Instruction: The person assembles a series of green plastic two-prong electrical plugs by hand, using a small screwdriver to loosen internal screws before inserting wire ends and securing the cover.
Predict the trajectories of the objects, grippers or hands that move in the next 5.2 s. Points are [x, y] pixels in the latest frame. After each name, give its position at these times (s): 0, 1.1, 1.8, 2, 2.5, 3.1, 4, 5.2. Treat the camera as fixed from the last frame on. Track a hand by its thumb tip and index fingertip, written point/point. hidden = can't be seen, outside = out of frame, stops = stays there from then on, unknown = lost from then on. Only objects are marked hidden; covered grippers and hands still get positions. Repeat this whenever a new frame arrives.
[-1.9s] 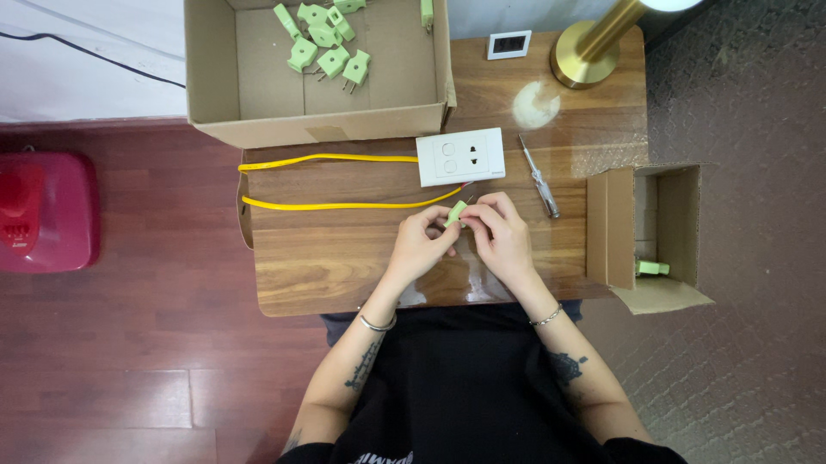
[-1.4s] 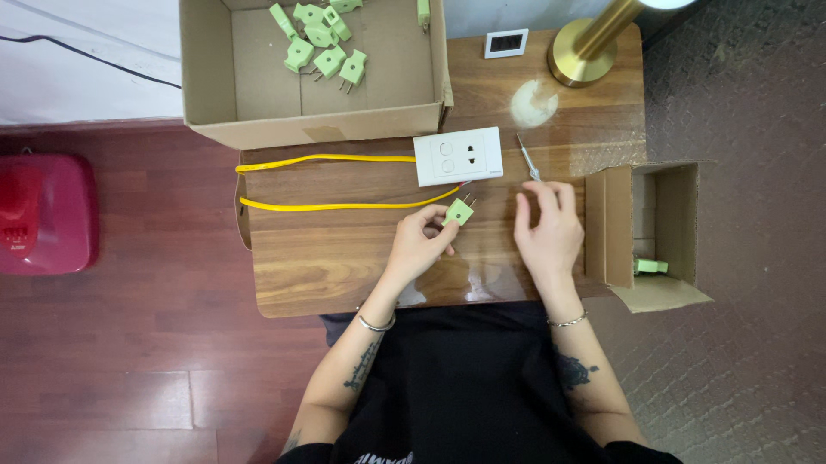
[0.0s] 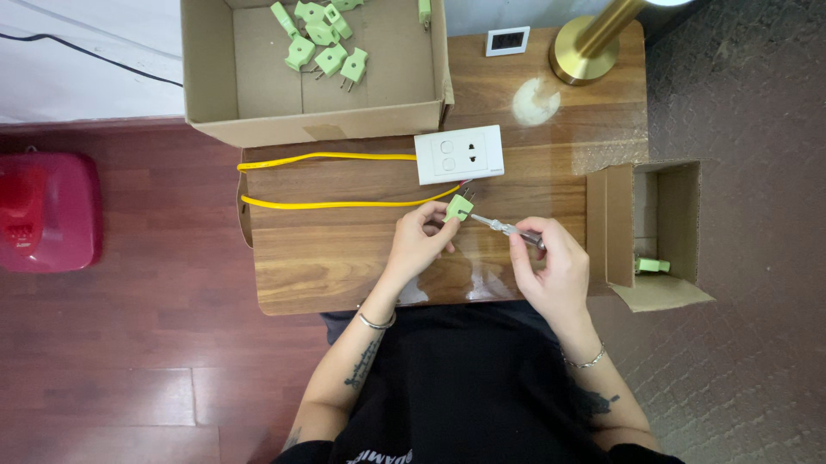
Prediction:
right hand: [514, 235]/[517, 228] [499, 237]/[500, 215] [503, 239]/[499, 212] [502, 237]/[498, 211] [500, 239]/[499, 217] [494, 235]/[499, 224] [499, 239]/[503, 231] [502, 239]/[505, 233]

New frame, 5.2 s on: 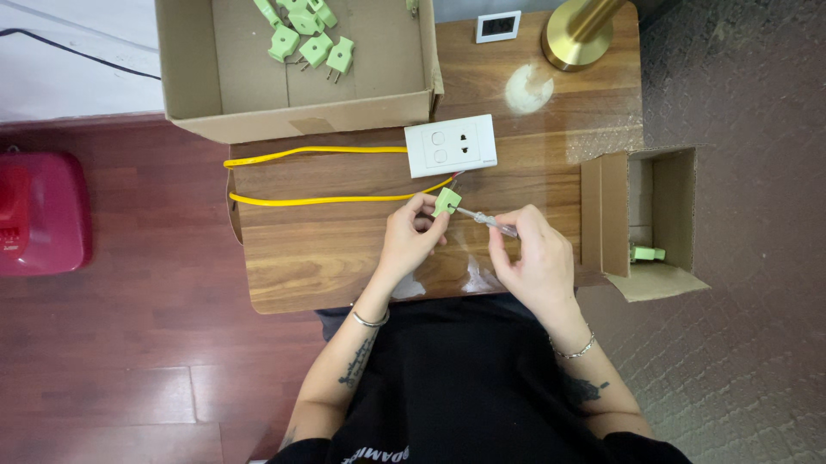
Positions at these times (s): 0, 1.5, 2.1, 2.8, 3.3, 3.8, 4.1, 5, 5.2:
right hand: [495, 232]/[499, 226] [489, 227]/[503, 231] [495, 235]/[498, 229] [495, 234]/[496, 230] [494, 235]/[494, 231] [494, 238]/[492, 234] [490, 240]/[492, 237] [479, 229]/[500, 237] [481, 229]/[501, 239]

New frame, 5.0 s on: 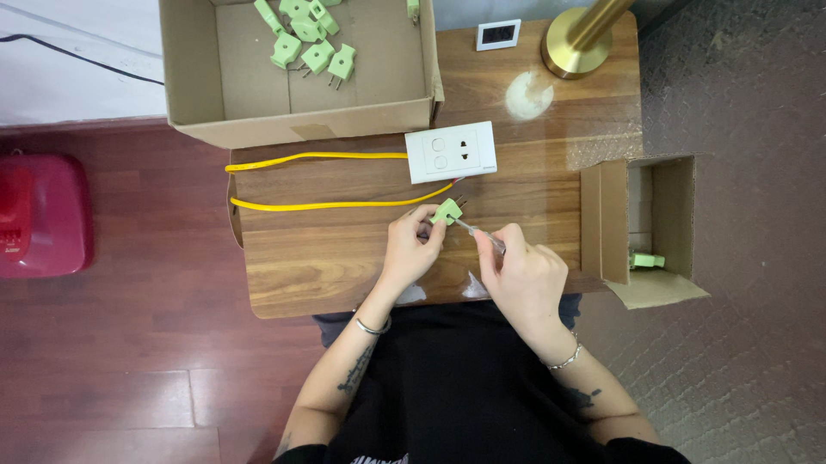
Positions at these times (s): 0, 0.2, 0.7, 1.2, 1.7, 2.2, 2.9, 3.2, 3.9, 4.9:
green two-prong plug: [447, 213] [447, 212] [450, 211] [450, 209] [451, 209] [515, 234] hidden hidden [647, 246] [647, 246]
green two-prong plug: [324, 18] [324, 18] [324, 18] [324, 18] [324, 18] [324, 18] [324, 18] [324, 18] [324, 18] [366, 18]
small clear-handled screwdriver: [481, 235] [481, 235] [489, 233] [538, 178] [523, 177] stops
left hand: [440, 223]/[445, 211] [440, 223]/[446, 211] [444, 224]/[449, 212] [445, 222]/[448, 210] [447, 220]/[447, 210] [513, 248]/[515, 227] [663, 240]/[670, 248] [656, 247]/[663, 256] [588, 196]/[608, 187] [352, 27]/[361, 10]
right hand: [478, 235]/[499, 244] [480, 235]/[500, 246] [496, 231]/[506, 242] [544, 193]/[556, 200] [517, 193]/[530, 198] [520, 192]/[534, 194] [524, 194]/[531, 190] [524, 193]/[529, 188] [521, 193]/[524, 186] [528, 193]/[527, 188]

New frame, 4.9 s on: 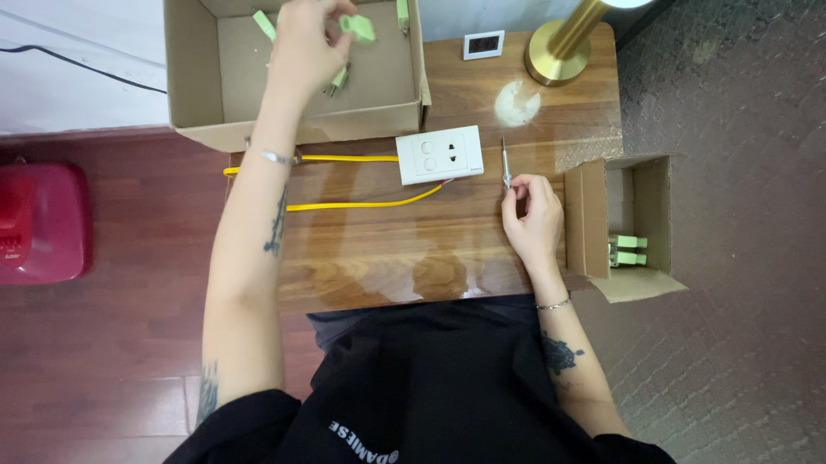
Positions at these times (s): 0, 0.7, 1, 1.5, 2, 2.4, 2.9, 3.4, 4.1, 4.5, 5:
green two-prong plug: [357, 27] [442, 216] stops
small clear-handled screwdriver: [507, 178] [507, 178] [507, 178] [507, 178] [507, 178] [507, 178] [499, 177] [505, 174] [455, 198] [444, 196] [444, 195]
left hand: [345, 36]/[352, 20] [431, 225]/[429, 211] [434, 220]/[434, 220] [447, 227]/[434, 203] stops
right hand: [514, 193]/[512, 187] [508, 194]/[511, 187] [508, 193]/[511, 186] [508, 193]/[510, 186] [507, 193]/[509, 186] [508, 193]/[511, 187] [503, 192]/[517, 191] [511, 194]/[523, 197] [459, 205]/[469, 195] [449, 204]/[453, 195] [448, 203]/[454, 191]

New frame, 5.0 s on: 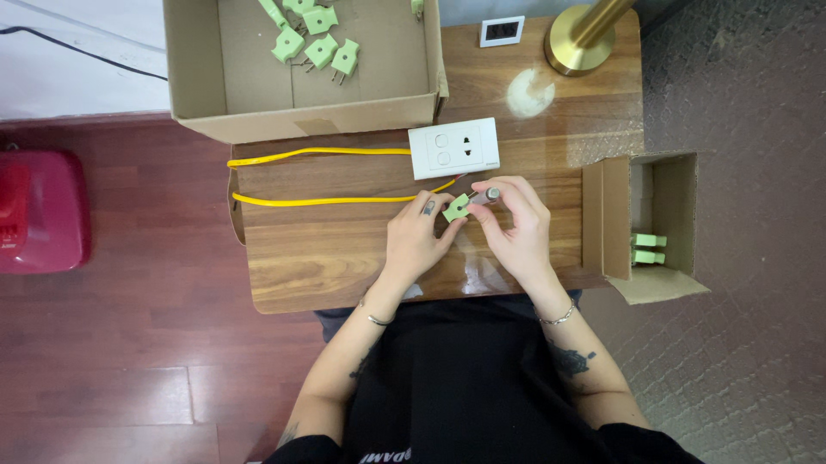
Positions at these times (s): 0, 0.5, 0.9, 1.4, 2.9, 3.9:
small clear-handled screwdriver: [480, 198] [476, 199] [466, 211] [472, 205] [464, 214] [467, 203]
right hand: [468, 200]/[475, 188] [462, 200]/[468, 195] [466, 208]/[448, 203] [459, 213]/[466, 200] [448, 230]/[458, 210] [467, 205]/[450, 196]

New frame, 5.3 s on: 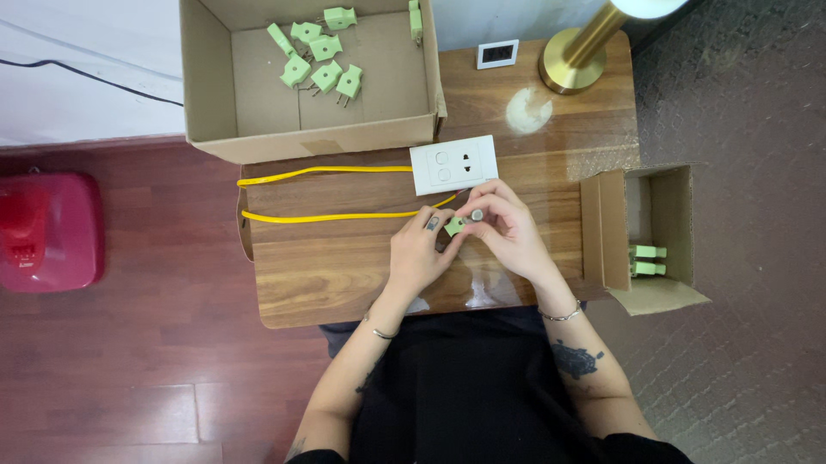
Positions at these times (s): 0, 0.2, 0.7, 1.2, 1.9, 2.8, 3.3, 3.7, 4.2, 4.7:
small clear-handled screwdriver: [471, 218] [471, 213] [472, 217] [480, 217] [466, 213] [523, 207] [534, 170] stops
right hand: [460, 225]/[459, 213] [473, 217]/[458, 199] [470, 218]/[459, 209] [463, 221]/[480, 210] [464, 224]/[462, 189] [518, 207]/[526, 188] [535, 189]/[539, 191] [529, 200]/[523, 197] [495, 215]/[481, 209] [492, 217]/[484, 200]

